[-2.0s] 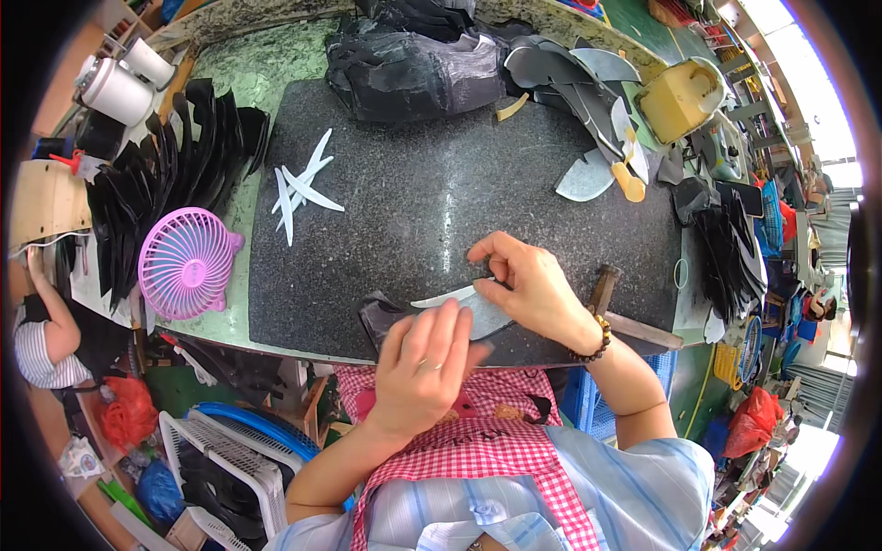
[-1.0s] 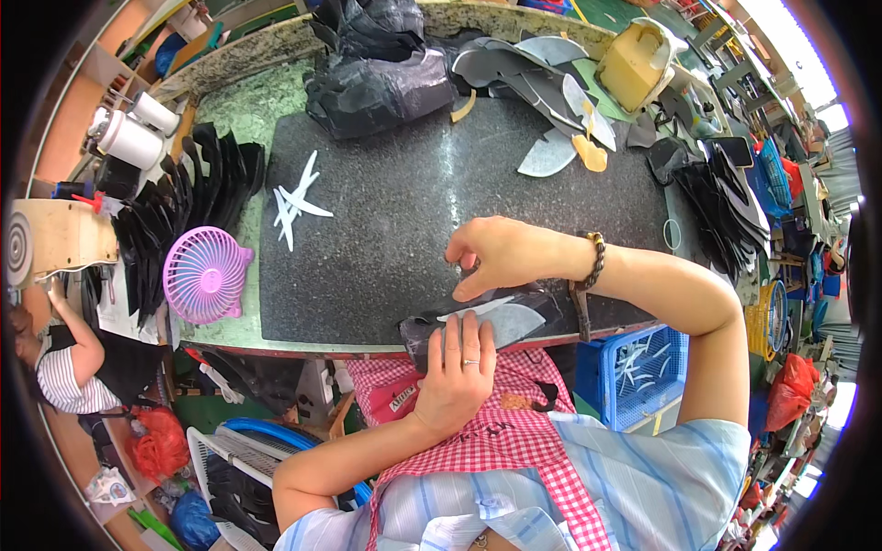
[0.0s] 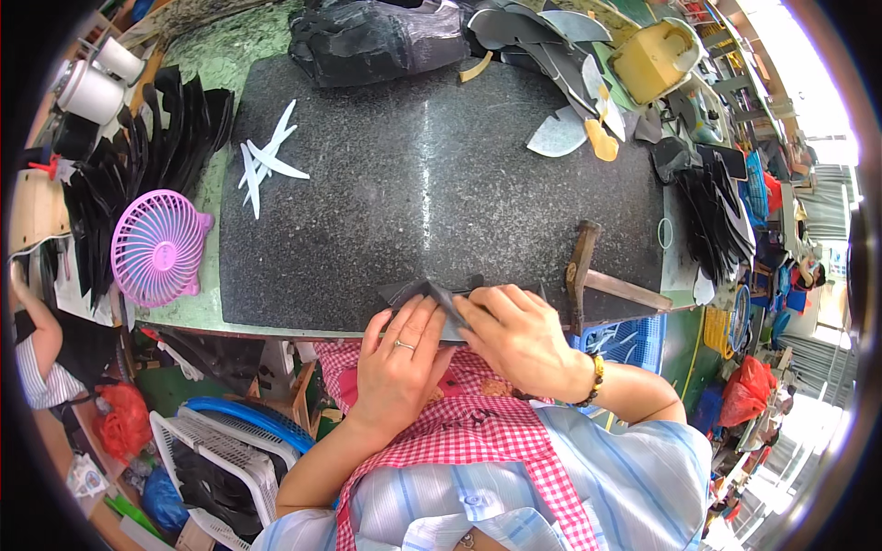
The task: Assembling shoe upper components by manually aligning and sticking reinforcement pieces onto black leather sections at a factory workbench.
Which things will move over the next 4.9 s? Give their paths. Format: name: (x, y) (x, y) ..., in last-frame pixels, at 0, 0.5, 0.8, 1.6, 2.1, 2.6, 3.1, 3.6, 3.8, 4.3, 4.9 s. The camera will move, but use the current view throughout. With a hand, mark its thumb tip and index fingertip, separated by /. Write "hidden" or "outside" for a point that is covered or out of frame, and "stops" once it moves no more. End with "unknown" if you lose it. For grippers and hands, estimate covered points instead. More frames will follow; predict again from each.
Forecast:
black leather shoe upper: (448, 303) (448, 316) (444, 315) (414, 317) (422, 312) (437, 308) (442, 310) (450, 310) (457, 310) (474, 288) (418, 322)
grey crescent reinforcement piece: (451, 320) hidden hidden hidden hidden hidden hidden hidden hidden (477, 317) hidden
left hand: (438, 347)/(439, 308) (407, 328)/(400, 331) (392, 295)/(383, 319) (393, 323)/(400, 300) (382, 294)/(375, 285) (410, 309)/(386, 285) (408, 282)/(388, 263) (428, 336)/(412, 293) (455, 347)/(423, 299) (465, 288)/(459, 277) (465, 335)/(474, 301)
right hand: (478, 345)/(465, 305) (449, 371)/(449, 353) (442, 362)/(429, 336) (424, 318)/(437, 309) (445, 310)/(455, 298) (442, 356)/(439, 323) (441, 360)/(439, 334) (481, 384)/(475, 354) (522, 309)/(536, 260) (502, 344)/(488, 306) (494, 280)/(511, 272)

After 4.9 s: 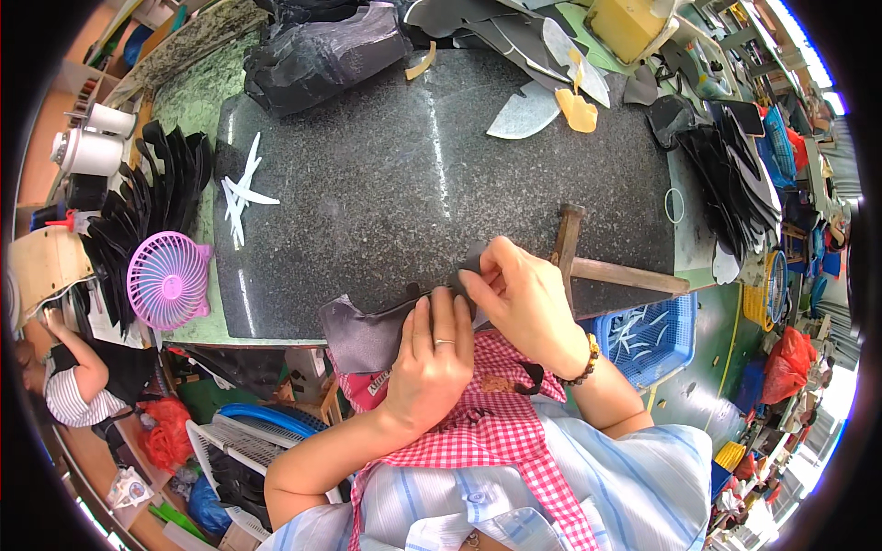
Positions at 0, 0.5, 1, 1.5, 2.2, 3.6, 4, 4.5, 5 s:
black leather shoe upper: (402, 325) (415, 321) (425, 317) (437, 316) (404, 254) (323, 63) stops
black leather shoe upper: (670, 120) (670, 120) (670, 120) (670, 120) (670, 120) (692, 95) (435, 247) (420, 270) (423, 268)
yellow scrap piece: (576, 110) (576, 110) (576, 110) (576, 110) (576, 110) (576, 110) (576, 110) (576, 110) (542, 186)
left hand: (449, 336)/(454, 301) (465, 338)/(467, 304) (462, 342)/(470, 302) (441, 355)/(424, 324) (387, 312)/(400, 276) (136, 273)/(106, 234) (404, 271)/(430, 238) (404, 311)/(416, 276) (396, 307)/(413, 276)
right hand: (469, 278)/(488, 269) (465, 278)/(496, 267) (477, 282)/(502, 269) (469, 333)/(456, 290) (425, 316)/(410, 287) (709, 103)/(712, 100) (551, 207)/(526, 167) (573, 79)/(584, 67) (573, 200)/(548, 163)

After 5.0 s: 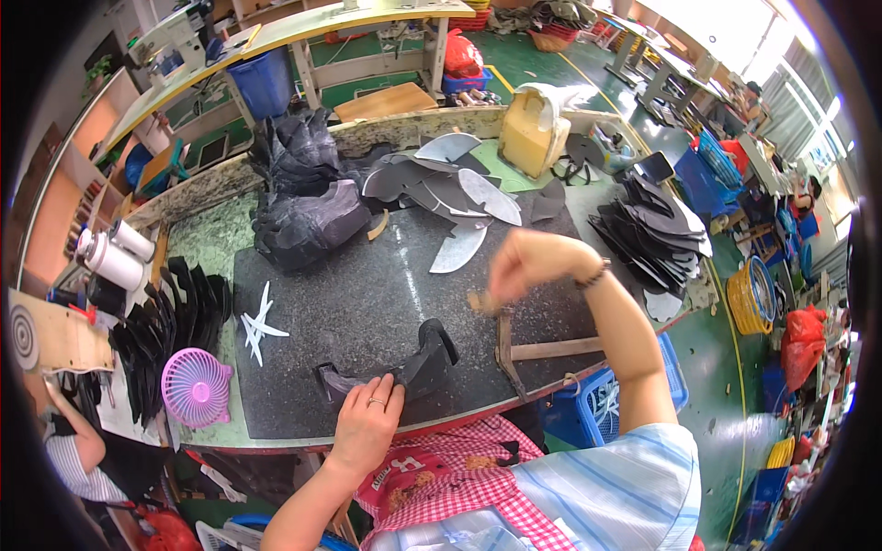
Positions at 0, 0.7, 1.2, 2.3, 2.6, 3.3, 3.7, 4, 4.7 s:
black leather shoe upper: (402, 377) (396, 382) (395, 398) (400, 392) (390, 380) (425, 447) (383, 389) (384, 401) (400, 403)
grey crescent reinforcement piece: (489, 196) (473, 235) (391, 388) (395, 390) (394, 390) (394, 389) (393, 389) (388, 402) (401, 409)
thin white reinforcement strip: (266, 328) (266, 328) (266, 328) (266, 328) (266, 328) (266, 328) (268, 327) (327, 406) (378, 389)
left hand: (387, 410)/(396, 385) (402, 426)/(403, 398) (377, 403)/(381, 404) (395, 419)/(385, 408) (388, 400)/(369, 390) (405, 468)/(394, 459) (396, 420)/(391, 391) (399, 419)/(358, 381) (374, 403)/(369, 402)
right hand: (509, 304)/(487, 281) (488, 256)/(482, 250) (419, 393)/(388, 366) (433, 403)/(418, 392) (396, 368)/(398, 363) (466, 430)/(434, 432) (275, 338)/(286, 319) (355, 389)/(353, 384) (418, 391)/(413, 383)

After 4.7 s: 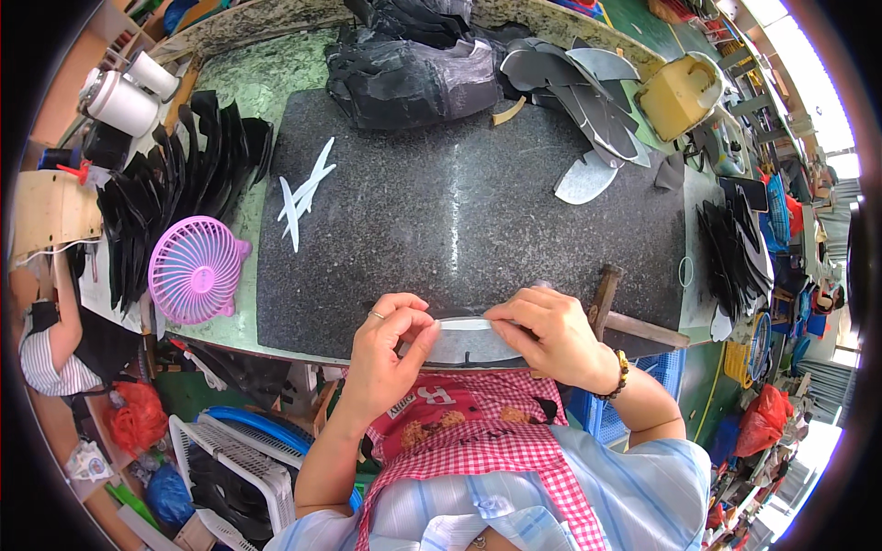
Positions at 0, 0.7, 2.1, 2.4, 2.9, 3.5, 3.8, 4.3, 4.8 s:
black leather shoe upper: (469, 337) (464, 333) (479, 322) (490, 316) (486, 347) (474, 350) (460, 350) (440, 353) (469, 331)
grey crescent reinforcement piece: (469, 344) (469, 337) (496, 351) (503, 353) (512, 358) (523, 365) (529, 369) (505, 360) (479, 351)
thin white reinforcement strip: (464, 324) (471, 310) (490, 334) (500, 332) hidden hidden hidden hidden hidden
left hand: (436, 329)/(428, 326) (442, 335)/(438, 318) (480, 375)/(488, 344) (486, 376)/(494, 348) (472, 396)/(473, 374) (439, 342)/(430, 348) (432, 326)/(409, 320) (426, 372)/(435, 332) (452, 342)/(458, 315)
right hand: (497, 329)/(493, 317) (492, 308)/(500, 280) (509, 333)/(503, 301) (527, 333)/(535, 320) (515, 378)/(510, 355) (488, 387)/(479, 347) (479, 395)/(478, 359) (474, 380)/(453, 339) (511, 329)/(531, 297)

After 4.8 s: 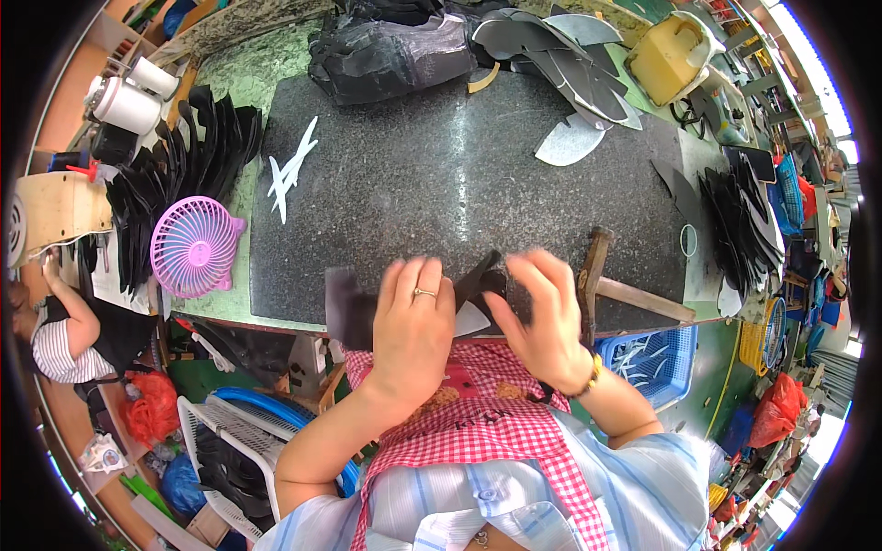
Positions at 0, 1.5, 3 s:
black leather shoe upper: (455, 295) (444, 310) (425, 294)
left hand: (441, 308)/(445, 280) (468, 333)/(473, 295) (413, 342)/(421, 322)
right hand: (497, 293)/(512, 256) (497, 292)/(515, 288) (479, 350)/(433, 312)

